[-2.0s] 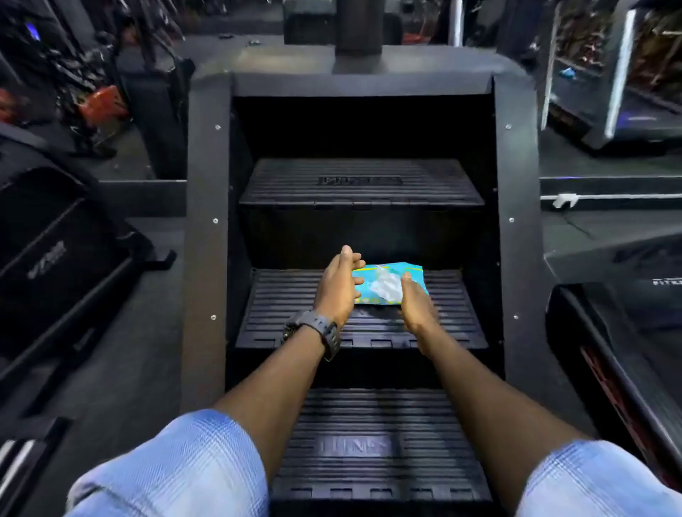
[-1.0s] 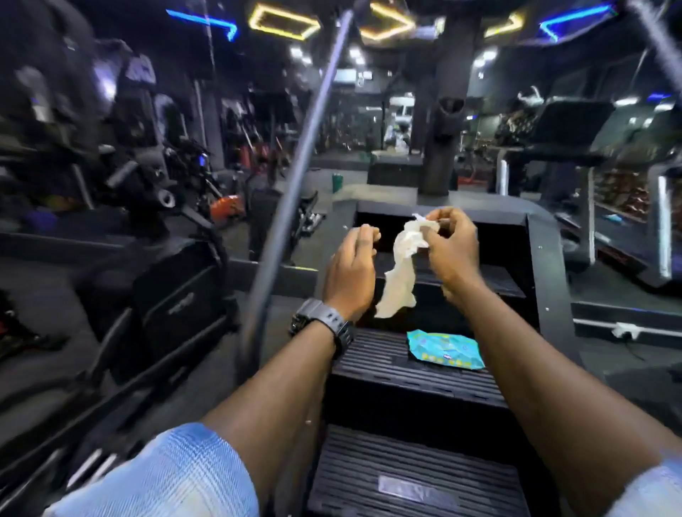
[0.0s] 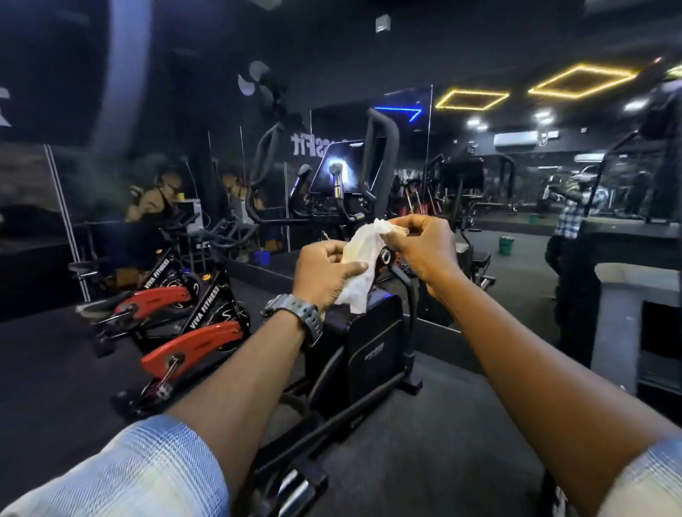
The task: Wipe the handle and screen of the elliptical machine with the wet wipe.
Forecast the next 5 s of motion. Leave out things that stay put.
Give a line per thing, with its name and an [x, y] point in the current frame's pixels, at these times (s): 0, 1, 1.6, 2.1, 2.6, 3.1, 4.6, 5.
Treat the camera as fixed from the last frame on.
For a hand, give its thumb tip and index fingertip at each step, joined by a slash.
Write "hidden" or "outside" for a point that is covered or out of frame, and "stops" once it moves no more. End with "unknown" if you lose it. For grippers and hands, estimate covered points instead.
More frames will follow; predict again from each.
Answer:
white wet wipe: [363, 259] [348, 194] [359, 160] [355, 167] [357, 170] [353, 172] [358, 153] [361, 154]
left hand: [367, 269]/[358, 253] [349, 192]/[346, 190] [360, 173]/[364, 169] [361, 177]/[363, 173] [363, 183]/[365, 175] [361, 181]/[365, 171] [368, 152]/[370, 150] [370, 139]/[372, 147]
right hand: [380, 231]/[385, 226] [353, 196]/[350, 187] [365, 160]/[362, 156] [358, 171]/[359, 171] [360, 172]/[360, 172] [350, 175]/[357, 177] [355, 156]/[359, 158] [361, 159]/[359, 156]

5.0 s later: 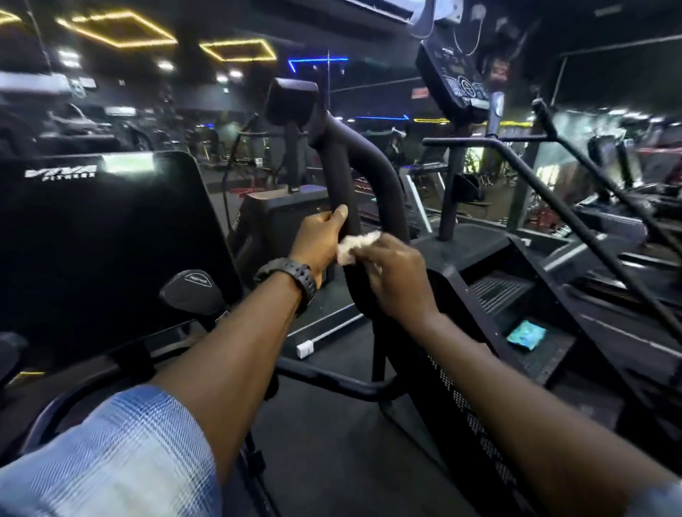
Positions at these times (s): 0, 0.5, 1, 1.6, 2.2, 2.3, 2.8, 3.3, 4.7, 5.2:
white wet wipe: [355, 246] [351, 241] [343, 203] [347, 230] [320, 164] [324, 173] [337, 195] [332, 164] [350, 165] [365, 180]
left hand: [346, 204]/[358, 223] [341, 195]/[345, 226] [336, 192]/[348, 210] [331, 195]/[344, 204] [316, 176]/[335, 175] [313, 166]/[333, 167] [326, 149]/[333, 153] [320, 148]/[334, 157] [326, 155]/[331, 155] [324, 159]/[328, 159]
right hand: [368, 262]/[353, 252] [361, 253]/[350, 245] [353, 217]/[342, 213] [355, 243]/[344, 235] [327, 154]/[320, 149] [330, 179]/[324, 180] [345, 196]/[332, 194] [344, 162]/[338, 153] [370, 153]/[361, 146] [380, 173]/[375, 171]

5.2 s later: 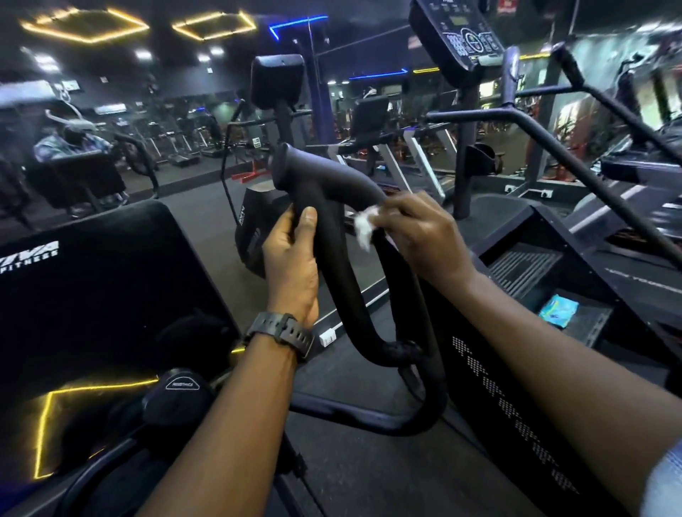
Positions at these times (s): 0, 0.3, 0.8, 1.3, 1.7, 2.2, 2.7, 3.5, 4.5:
white wet wipe: [364, 226] [369, 237] [389, 292] [392, 267] [413, 301] [385, 202] [304, 145] [322, 179] [407, 324]
left hand: [310, 210]/[316, 205] [314, 217]/[319, 210] [343, 280]/[347, 271] [351, 302]/[347, 289] [354, 301]/[347, 285] [345, 253]/[302, 225] [345, 254]/[305, 221] [343, 260]/[308, 219] [359, 299]/[314, 253]
right hand: [381, 215]/[374, 213] [379, 223]/[376, 224] [400, 297]/[387, 291] [411, 253]/[399, 251] [432, 297]/[418, 288] [402, 207]/[386, 188] [332, 154]/[297, 130] [323, 165]/[323, 160] [405, 321]/[403, 317]

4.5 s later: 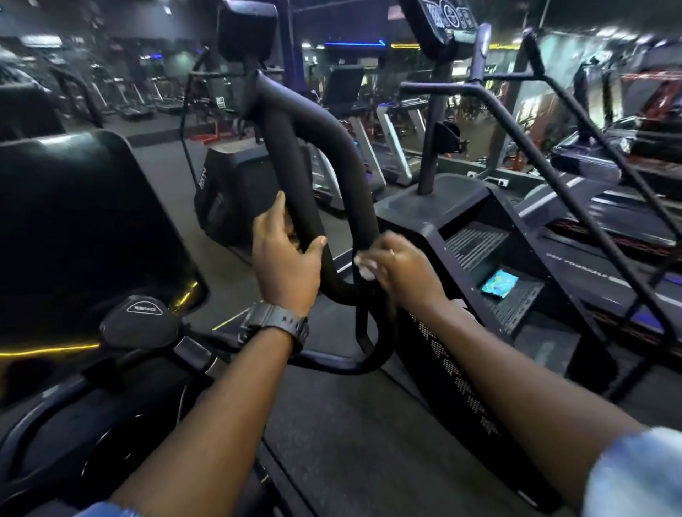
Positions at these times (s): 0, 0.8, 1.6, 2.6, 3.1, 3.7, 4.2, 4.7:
white wet wipe: [365, 267] [366, 297] hidden hidden [308, 271] [368, 303] [358, 281] [383, 298]
left hand: [323, 239]/[280, 191] [329, 249]/[297, 217] [327, 251]/[298, 217] [328, 251]/[305, 224] [290, 266]/[316, 267] [332, 293]/[338, 287] [346, 299]/[348, 289] [351, 299]/[345, 291]
right hand: [364, 264]/[362, 261] [370, 291]/[362, 278] [335, 273]/[323, 255] [339, 259]/[328, 248] [312, 277]/[303, 277] [370, 306]/[361, 309] [366, 283]/[360, 279] [392, 298]/[383, 286]

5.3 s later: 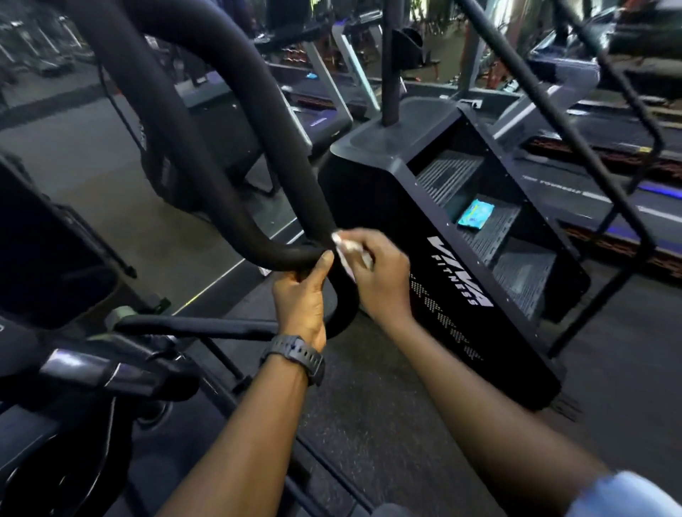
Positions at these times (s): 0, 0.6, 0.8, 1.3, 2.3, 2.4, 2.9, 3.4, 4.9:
white wet wipe: [347, 253] [325, 188] [342, 233] [249, 140] outside outside [117, 111] [242, 265] [342, 265]
left hand: [330, 255]/[323, 250] [315, 257]/[312, 251] [305, 255]/[299, 252] [282, 242]/[273, 235] [231, 207]/[232, 199] [230, 209]/[228, 199] [185, 220]/[224, 211] [198, 250]/[246, 236] [329, 281]/[339, 260]
right hand: [344, 244]/[341, 235] [324, 181]/[309, 173] [332, 238]/[320, 239] [271, 112]/[262, 129] outside outside [163, 146]/[158, 150] [257, 277]/[240, 274] [340, 279]/[336, 266]

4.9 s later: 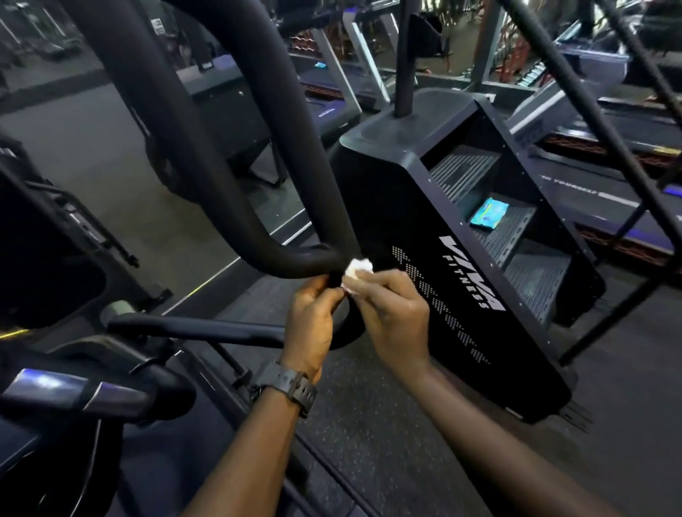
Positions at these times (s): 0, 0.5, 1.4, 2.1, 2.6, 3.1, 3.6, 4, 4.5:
white wet wipe: [358, 271] [356, 243] [373, 314] [364, 305] [344, 275] [339, 318] [317, 340] [339, 321] [354, 304]
left hand: [342, 288]/[354, 265] [339, 296]/[352, 267] [340, 335]/[347, 314] [318, 353]/[336, 318] [318, 356]/[337, 318] [289, 353]/[285, 318] [281, 363]/[273, 317] stops
right hand: [355, 287]/[351, 272] [359, 255]/[356, 237] [375, 301]/[360, 289] [360, 318]/[365, 289] [359, 305]/[334, 279] [345, 344]/[347, 314] [325, 354]/[318, 313] [349, 336]/[350, 305] [362, 328]/[341, 307]

